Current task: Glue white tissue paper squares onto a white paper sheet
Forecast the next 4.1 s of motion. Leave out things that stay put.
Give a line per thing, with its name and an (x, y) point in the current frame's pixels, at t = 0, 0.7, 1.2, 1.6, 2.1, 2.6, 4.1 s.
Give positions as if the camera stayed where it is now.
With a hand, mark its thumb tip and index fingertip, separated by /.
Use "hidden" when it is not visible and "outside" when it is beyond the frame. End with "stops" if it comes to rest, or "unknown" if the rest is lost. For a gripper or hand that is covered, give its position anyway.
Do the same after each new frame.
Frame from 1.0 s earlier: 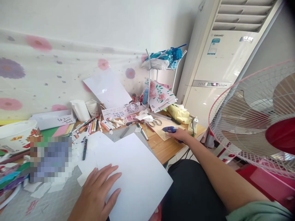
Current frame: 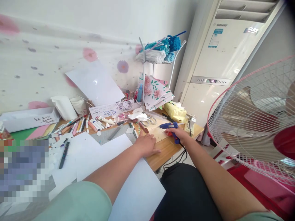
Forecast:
blue hot glue gun: (171, 126) (174, 130) (180, 136) (183, 143) (166, 149) (160, 148) (142, 164)
right hand: (167, 127)/(166, 127) (169, 134)/(170, 136) (175, 141)/(173, 139) (180, 152)/(176, 153) (164, 161)/(160, 163) (153, 162)/(149, 160) (132, 180)/(131, 177)

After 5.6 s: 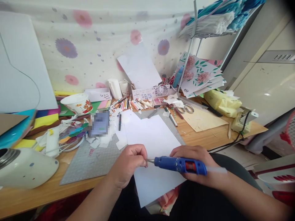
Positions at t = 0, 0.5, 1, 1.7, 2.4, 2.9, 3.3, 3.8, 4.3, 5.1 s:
blue hot glue gun: (182, 165) (193, 144) (190, 145) (191, 143) (191, 149) (192, 146) (190, 147) (190, 142) (188, 144) (186, 142)
right hand: (179, 173)/(174, 164) (188, 158)/(183, 154) (187, 157)/(180, 155) (186, 157)/(180, 153) (184, 162)/(182, 158) (189, 159)/(183, 159) (185, 161)/(180, 158) (190, 156)/(185, 159) (186, 157)/(182, 159) (185, 154)/(181, 158)

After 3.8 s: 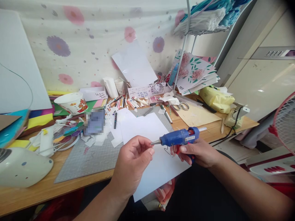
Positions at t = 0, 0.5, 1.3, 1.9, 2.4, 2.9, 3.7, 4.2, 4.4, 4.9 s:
blue hot glue gun: (181, 138) (179, 139) (177, 137) (175, 137) (181, 132) (207, 112) (205, 114) stops
large white paper sheet: (156, 157) (156, 157) (156, 157) (156, 157) (156, 157) (156, 157) (156, 157) (150, 153) (153, 154) (150, 155)
left hand: (152, 148)/(151, 148) (148, 148)/(145, 149) (150, 146)/(148, 144) (146, 141)/(145, 146) (143, 147)/(143, 153) (142, 179)/(155, 152) (136, 186)/(148, 158) (129, 178)/(139, 157) (130, 175)/(139, 155) (129, 170)/(139, 157)
right hand: (180, 151)/(176, 154) (176, 152)/(173, 154) (175, 149)/(172, 153) (180, 153)/(173, 152) (183, 142)/(179, 140) (201, 114)/(205, 118) (176, 168)/(159, 152) (186, 159)/(167, 147) (187, 159)/(168, 145) (184, 158)/(169, 140)

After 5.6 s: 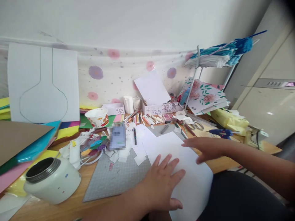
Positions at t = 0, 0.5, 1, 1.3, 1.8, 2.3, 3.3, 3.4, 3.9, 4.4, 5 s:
large white paper sheet: (182, 169) (177, 160) (173, 154) (174, 154) (165, 151) stops
white paper bowl with red pattern: (97, 118) (97, 118) (133, 114) (143, 120) stops
smartphone: (118, 137) (118, 137) (118, 137) (118, 137) (117, 138) (110, 135) stops
pile of white tissue squares: (121, 155) (121, 155) (121, 155) (121, 155) (121, 155) (121, 155) (121, 155) (121, 155) (121, 155) (119, 151) (128, 145)
right hand: (201, 164)/(182, 146) (105, 120)/(103, 114) (140, 119)/(141, 118) (151, 122)/(148, 116) (120, 152)/(120, 135) (115, 145)/(115, 131) (122, 137)/(114, 135) (122, 135)/(115, 134) (121, 142)/(115, 141) (123, 160)/(125, 161) (129, 148)/(127, 146)

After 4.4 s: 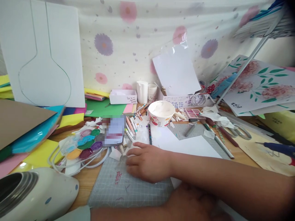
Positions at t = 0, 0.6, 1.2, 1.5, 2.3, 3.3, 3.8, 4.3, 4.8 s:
large white paper sheet: (198, 157) (198, 157) (205, 181) (204, 180) (231, 208) (231, 208) (231, 208) (231, 208) (232, 204)
pile of white tissue squares: (129, 155) (140, 145) (147, 154) (147, 154) (159, 173) (158, 166) (158, 166) (158, 166) (156, 163)
white tissue square: hidden hidden hidden hidden hidden (169, 144) (166, 143) (155, 145) hidden
left hand: outside/(222, 201) outside/(225, 220) outside/(227, 219) outside/(228, 220) (161, 152)/(161, 156) (171, 141)/(167, 141) (165, 138)/(161, 141) (154, 140)/(153, 140) (153, 155)/(151, 158)
right hand: (134, 172)/(137, 171) (141, 151)/(139, 147) (157, 139)/(152, 132) (161, 134)/(156, 136) (179, 136)/(175, 132) (178, 138)/(178, 136) (176, 128)/(176, 124) (178, 136)/(173, 129) outside/(196, 190)

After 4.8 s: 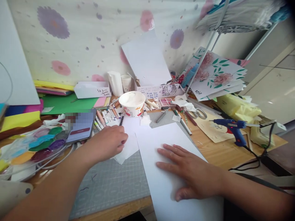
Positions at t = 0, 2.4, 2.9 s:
large white paper sheet: (175, 169) (169, 159) (169, 159)
pile of white tissue squares: (124, 152) (109, 147) (109, 147)
right hand: (179, 202)/(158, 166) (197, 114)/(194, 117) (184, 118)/(185, 119)

